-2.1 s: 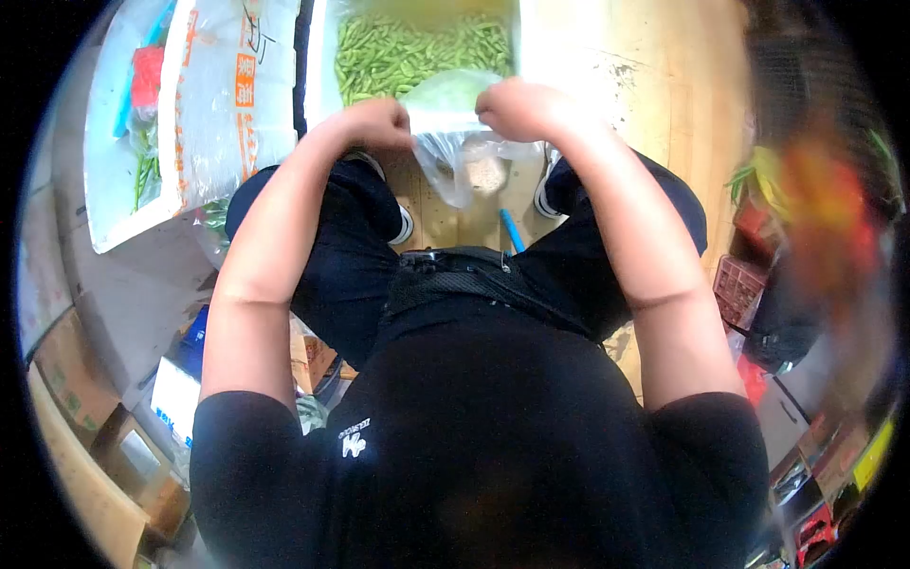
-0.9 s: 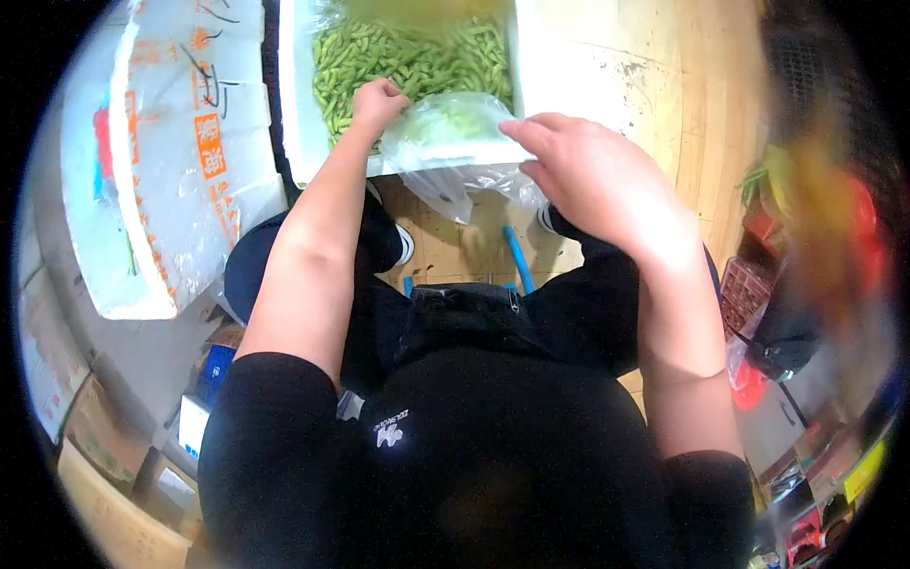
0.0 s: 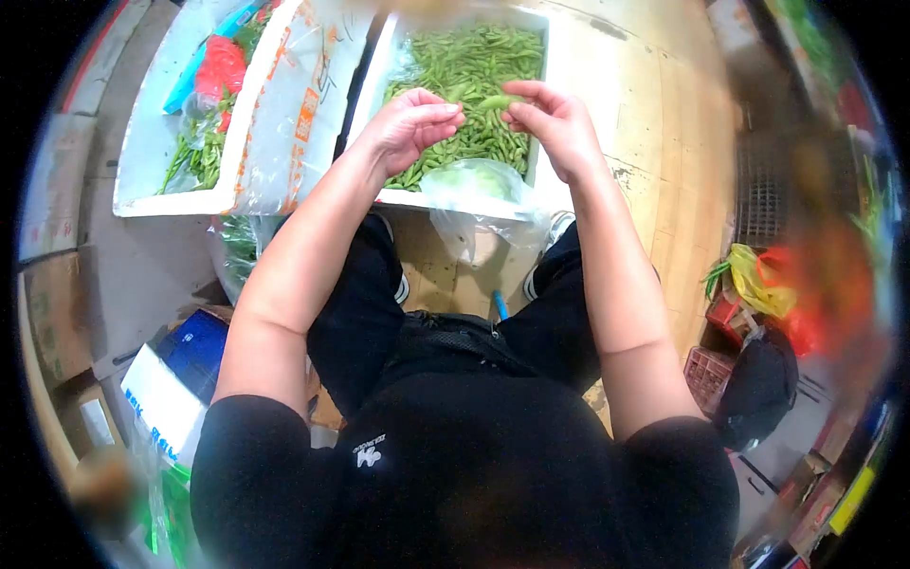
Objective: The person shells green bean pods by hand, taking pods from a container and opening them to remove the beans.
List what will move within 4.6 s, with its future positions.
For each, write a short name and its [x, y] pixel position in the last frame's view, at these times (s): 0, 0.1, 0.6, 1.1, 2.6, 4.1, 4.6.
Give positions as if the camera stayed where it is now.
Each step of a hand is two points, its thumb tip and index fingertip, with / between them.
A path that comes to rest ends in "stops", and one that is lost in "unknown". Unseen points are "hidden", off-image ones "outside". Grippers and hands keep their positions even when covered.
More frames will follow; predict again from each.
green bean pod: [496, 102] [499, 93] [459, 89] [469, 99] [471, 128] [484, 91] [485, 96]
green bean pod: hidden [465, 90] [430, 89] [425, 84] hidden hidden hidden
left hand: [451, 107]/[446, 101] [455, 103]/[457, 91] [437, 92]/[435, 90] [438, 88]/[443, 76] [473, 128]/[463, 141] [473, 87]/[487, 99] [479, 97]/[488, 93]
right hand: [510, 106]/[504, 89] [514, 98]/[508, 82] [477, 93]/[473, 78] [479, 104]/[475, 90] [476, 131]/[481, 129] [502, 76]/[496, 73] [492, 87]/[490, 85]

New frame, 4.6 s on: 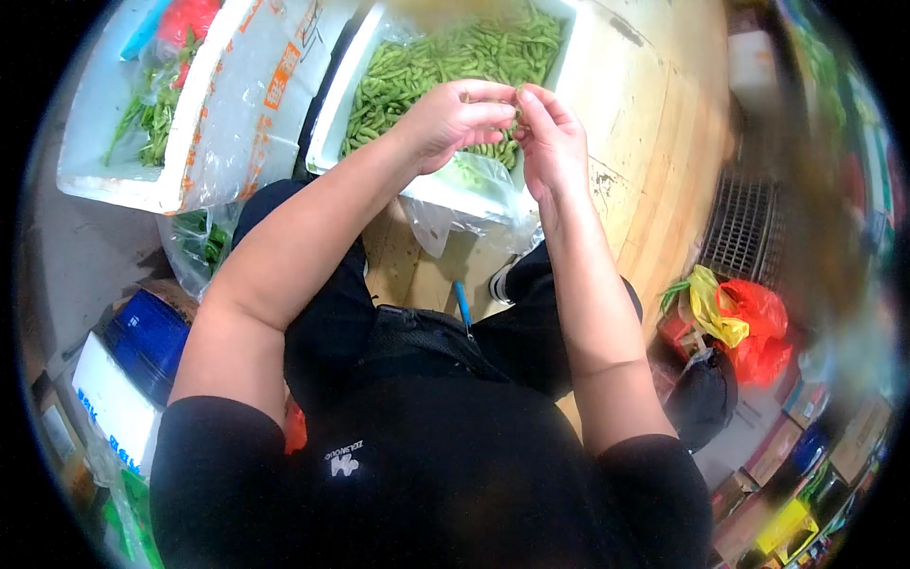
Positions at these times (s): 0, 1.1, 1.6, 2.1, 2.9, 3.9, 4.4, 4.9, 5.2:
green bean pod: hidden hidden hidden [478, 113] [459, 112] [455, 309] [471, 292] [449, 290] [454, 273]
green bean pod: hidden hidden hidden [465, 121] [445, 130] [437, 318] [435, 312] [432, 307] [431, 305]
left hand: [512, 106]/[519, 99] [505, 99]/[506, 98] [502, 99]/[498, 110] [503, 94]/[511, 103] [457, 95]/[483, 101] [452, 291]/[457, 286] [477, 309]/[479, 277] [471, 296]/[471, 272] [458, 286]/[455, 265]
right hand: [527, 95]/[522, 89] [521, 101]/[512, 91] [516, 109]/[513, 91] [531, 94]/[531, 87] [540, 137]/[530, 133] [473, 321]/[469, 300] [488, 298]/[489, 276] [485, 289]/[480, 277] [488, 284]/[478, 290]

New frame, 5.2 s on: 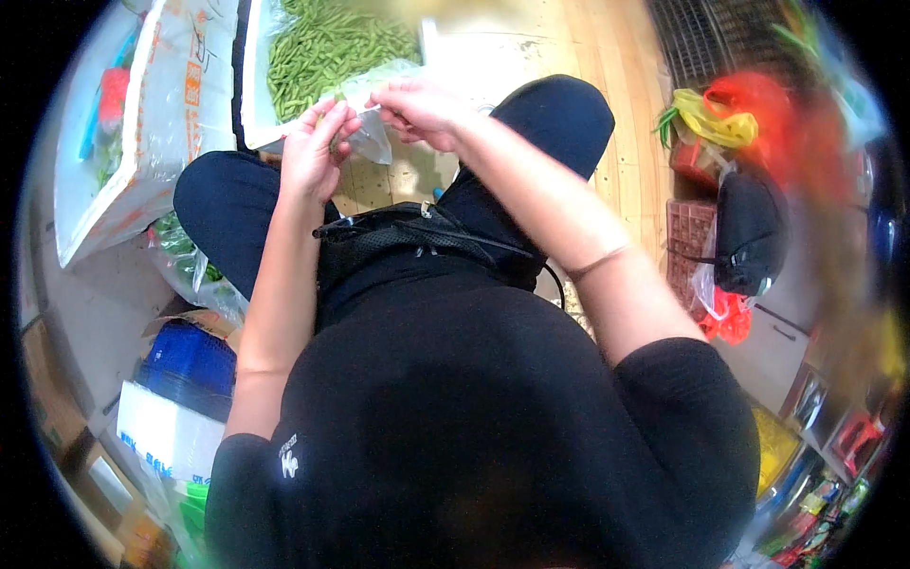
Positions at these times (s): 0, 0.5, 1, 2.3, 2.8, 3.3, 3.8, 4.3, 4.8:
green bean pod: [338, 102] [331, 95] [325, 95] [370, 103] [371, 103] [346, 82] [316, 95] [345, 65] [340, 53]
green bean pod: [336, 141] [325, 129] [319, 129] [358, 143] [358, 143] [346, 127] [335, 111] [324, 96] [326, 90]
left hand: [342, 106]/[341, 100] [326, 94]/[330, 89] [318, 93]/[325, 87] [366, 108]/[372, 100] [370, 108]/[376, 101] [352, 95]/[352, 86] [314, 68]/[322, 71] [326, 58]/[335, 57] [325, 51]/[334, 46]
right hand: [375, 97]/[375, 111] outside [502, 31]/[489, 32] [444, 170]/[464, 167] [497, 130]/[482, 147] [353, 71]/[350, 70] [328, 71]/[324, 71] [342, 34]/[341, 42] [373, 3]/[363, 3]

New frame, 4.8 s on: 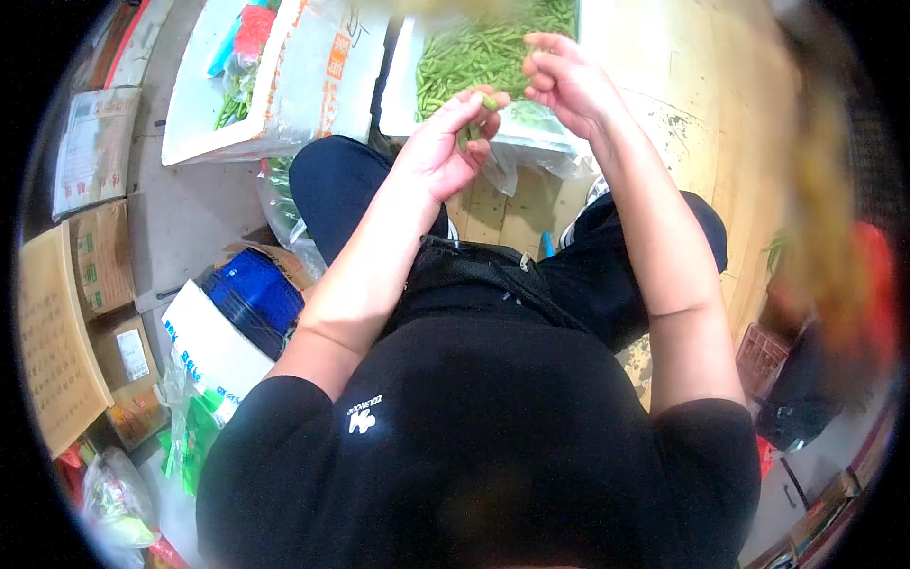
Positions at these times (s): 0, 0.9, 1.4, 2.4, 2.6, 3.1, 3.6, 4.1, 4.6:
green bean pod: [488, 102] [482, 89] [485, 85] [464, 87] [462, 87] [480, 82] [487, 84] [482, 89] [489, 93]
right hand: [532, 57]/[522, 52] [492, 88]/[487, 79] [503, 82]/[492, 73] [523, 77]/[504, 57] [512, 85]/[492, 58] [518, 75]/[496, 61] [496, 84]/[489, 79] [491, 96]/[479, 76] [490, 95]/[486, 86]

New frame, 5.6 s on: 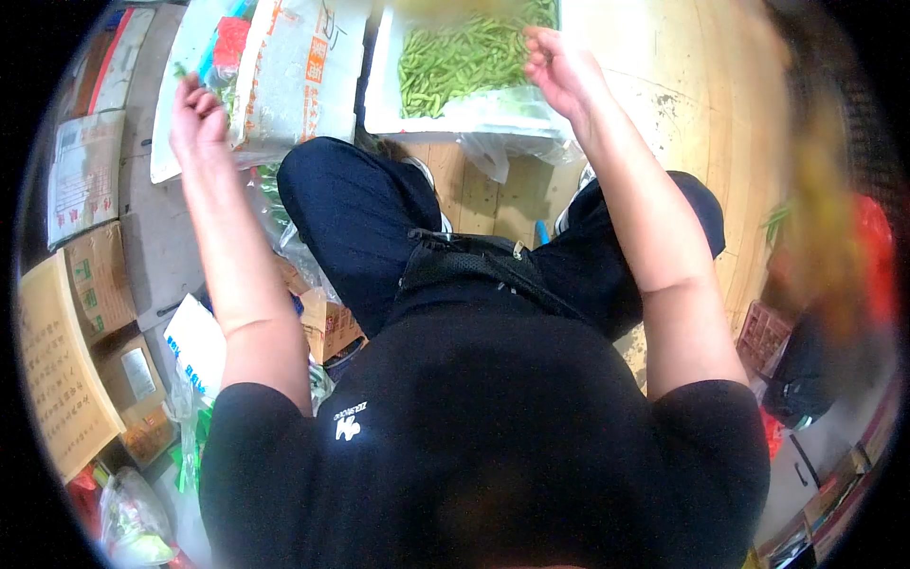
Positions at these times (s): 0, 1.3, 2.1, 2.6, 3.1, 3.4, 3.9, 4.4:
green bean pod: hidden [435, 102] [441, 102] [445, 102] [456, 94] [454, 104] [457, 100] [461, 122]
left hand: [187, 79]/[194, 74] [441, 57]/[464, 47] [187, 85]/[179, 90] [442, 76]/[442, 57] [441, 87]/[445, 81] [439, 101]/[440, 95] [446, 105]/[444, 94] [463, 126]/[464, 128]
right hand: [539, 38]/[526, 31] [471, 66]/[464, 58] [475, 106]/[474, 104] [457, 114]/[469, 115] [469, 94]/[477, 92] [466, 106]/[466, 102] [464, 106]/[468, 102] [475, 129]/[483, 122]

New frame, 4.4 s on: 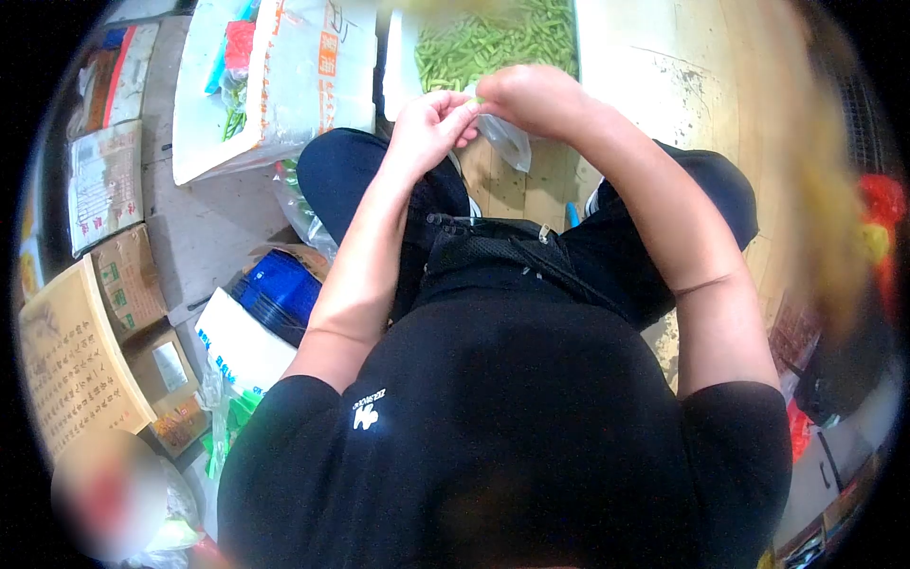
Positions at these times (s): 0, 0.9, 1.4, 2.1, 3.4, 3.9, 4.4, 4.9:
green bean pod: [473, 104] [465, 136] [465, 86] [470, 62] [473, 64] [469, 59] [467, 70] [350, 55]
left hand: [476, 108]/[478, 110] [450, 130]/[467, 144] [446, 93]/[469, 94] [462, 71]/[469, 58] [468, 71]/[471, 62] [458, 65]/[465, 57] [454, 71]/[461, 66] [344, 62]/[344, 55]
right hand: [488, 111]/[497, 103] [478, 135]/[487, 151] [481, 61]/[483, 83] [482, 56]/[479, 65] [485, 59]/[481, 67] [481, 62]/[477, 60] [475, 79]/[472, 63] [505, 51]/[498, 48]

